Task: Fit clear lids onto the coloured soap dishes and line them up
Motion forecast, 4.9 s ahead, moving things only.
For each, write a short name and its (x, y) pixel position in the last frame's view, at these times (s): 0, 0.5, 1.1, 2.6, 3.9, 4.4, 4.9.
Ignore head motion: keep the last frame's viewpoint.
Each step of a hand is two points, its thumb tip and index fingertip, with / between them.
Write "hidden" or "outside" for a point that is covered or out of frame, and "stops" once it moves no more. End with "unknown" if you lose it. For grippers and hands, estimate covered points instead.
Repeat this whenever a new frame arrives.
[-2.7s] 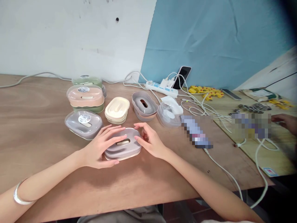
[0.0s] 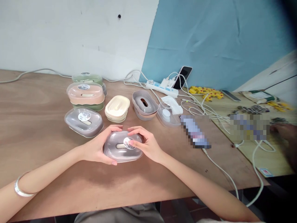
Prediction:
lilac soap dish tray: (123, 147) (122, 147) (123, 148) (122, 147) (122, 146) (127, 134) (123, 123)
clear lid with round sticker: (123, 146) (123, 146) (124, 147) (122, 146) (122, 144) (127, 133) (124, 122)
left hand: (117, 166)/(123, 131) (114, 166)/(121, 132) (115, 164)/(127, 135) (113, 158)/(126, 135) (113, 155)/(124, 130) (112, 132)/(116, 117) (114, 139)/(115, 117)
right hand: (128, 142)/(128, 137) (127, 143)/(126, 138) (128, 142)/(127, 138) (128, 150)/(123, 142) (130, 139)/(123, 135) (132, 156)/(127, 129) (132, 137)/(136, 137)

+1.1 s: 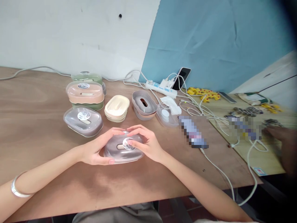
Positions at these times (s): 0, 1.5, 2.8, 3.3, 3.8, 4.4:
lilac soap dish tray: (123, 147) (122, 147) (122, 146) (126, 134) (123, 123) (122, 119)
clear lid with round sticker: (123, 146) (122, 146) (122, 144) (126, 133) (123, 122) (121, 117)
left hand: (115, 163)/(127, 135) (114, 158)/(126, 135) (113, 154)/(124, 130) (112, 131)/(116, 117) (114, 139)/(115, 117) (115, 147)/(124, 142)
right hand: (128, 142)/(127, 137) (128, 150)/(123, 141) (130, 139)/(123, 135) (132, 156)/(127, 129) (132, 136)/(136, 137) (132, 134)/(131, 136)

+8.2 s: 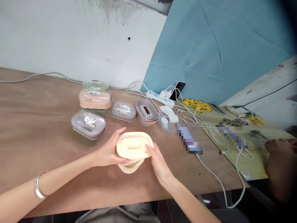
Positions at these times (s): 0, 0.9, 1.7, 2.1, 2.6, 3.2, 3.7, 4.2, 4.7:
cream soap dish base: (135, 145) (135, 140) (136, 150) (134, 152) hidden hidden hidden hidden hidden
lilac soap dish tray: (147, 110) (140, 119) (134, 139) (133, 140) (133, 139) (133, 140) (134, 142) stops
clear lid with round sticker: (166, 122) (166, 122) (166, 122) (166, 122) (166, 122) (166, 122) (166, 119) (166, 117) (143, 137)
left hand: (129, 163)/(128, 130) (126, 154)/(124, 122) (127, 154)/(126, 123) (126, 155)/(127, 125) (126, 151)/(123, 121) (126, 155)/(126, 129) stops

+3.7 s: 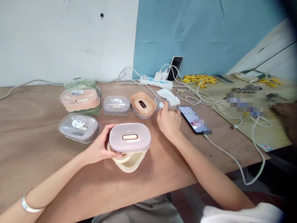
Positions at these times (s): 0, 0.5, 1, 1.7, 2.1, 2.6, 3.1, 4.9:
lilac soap dish tray: (130, 138) (130, 138) (129, 139) (129, 139) (129, 138) (125, 138) (123, 137) (120, 135)
clear lid with round sticker: (163, 105) (163, 102) (140, 130) (128, 136) (128, 136) (125, 136) (122, 134) (121, 132)
smartphone with lit screen: (194, 120) (194, 120) (194, 120) (194, 120) (194, 120) (194, 120) (194, 120) (198, 115)
white charging cable: (233, 159) (233, 159) (233, 159) (233, 159) (233, 159) (233, 159) (233, 159) (228, 142)
left hand: (123, 156)/(120, 127) (122, 156)/(120, 127) (122, 156)/(120, 127) (122, 156)/(118, 122) (123, 156)/(118, 121) (119, 154)/(115, 119) (119, 150)/(115, 121) (118, 147)/(113, 121)
right hand: (160, 111)/(161, 104) (163, 105)/(165, 98) (144, 116)/(142, 117) (142, 147)/(132, 127) (144, 149)/(136, 128) (142, 147)/(132, 128) (137, 158)/(127, 125) (195, 113)/(202, 107)

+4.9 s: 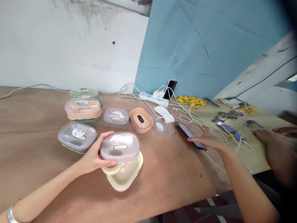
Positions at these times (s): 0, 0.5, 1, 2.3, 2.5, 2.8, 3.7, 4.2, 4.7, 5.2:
clear lid with round sticker: (162, 126) (162, 126) (162, 126) (162, 126) (162, 126) (162, 126) (162, 126) (162, 127) (162, 136) (163, 138)
smartphone with lit screen: (190, 136) (169, 113) (153, 96) (142, 103) (144, 104) (151, 105) (152, 105) stops
white charging cable: (216, 164) (192, 148) (174, 136) (172, 136) (174, 138) (181, 141) (180, 139) (200, 125) stops

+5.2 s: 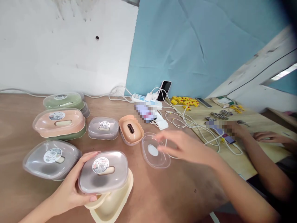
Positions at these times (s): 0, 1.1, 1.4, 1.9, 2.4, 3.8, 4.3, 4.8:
cream soap dish base: (97, 201) (97, 201) (97, 201) (104, 190) (107, 184) (103, 194) (103, 193) (110, 185)
cream soap dish base: (113, 202) (113, 202) (113, 202) (111, 206) (110, 207) (105, 206) (106, 204) (112, 196)
lilac soap dish tray: (103, 172) (104, 172) (104, 174) (72, 186) (63, 166) hidden (107, 107) (106, 110)
clear lid with round sticker: (103, 169) (104, 169) (104, 171) (69, 183) (59, 163) hidden (108, 105) (107, 108)
white charging cable: (174, 157) (172, 164) (179, 165) stops
left hand: (97, 194)/(97, 154) (97, 194)/(98, 154) (98, 198)/(97, 154) (73, 206)/(50, 167) (67, 180)/(38, 150) unknown
right hand: (159, 145)/(155, 139) (140, 119)/(152, 106) (150, 143)/(148, 137) (125, 218)/(118, 173) (124, 193)/(120, 190) (122, 213)/(117, 191) (124, 204)/(119, 191) (134, 187)/(129, 175)

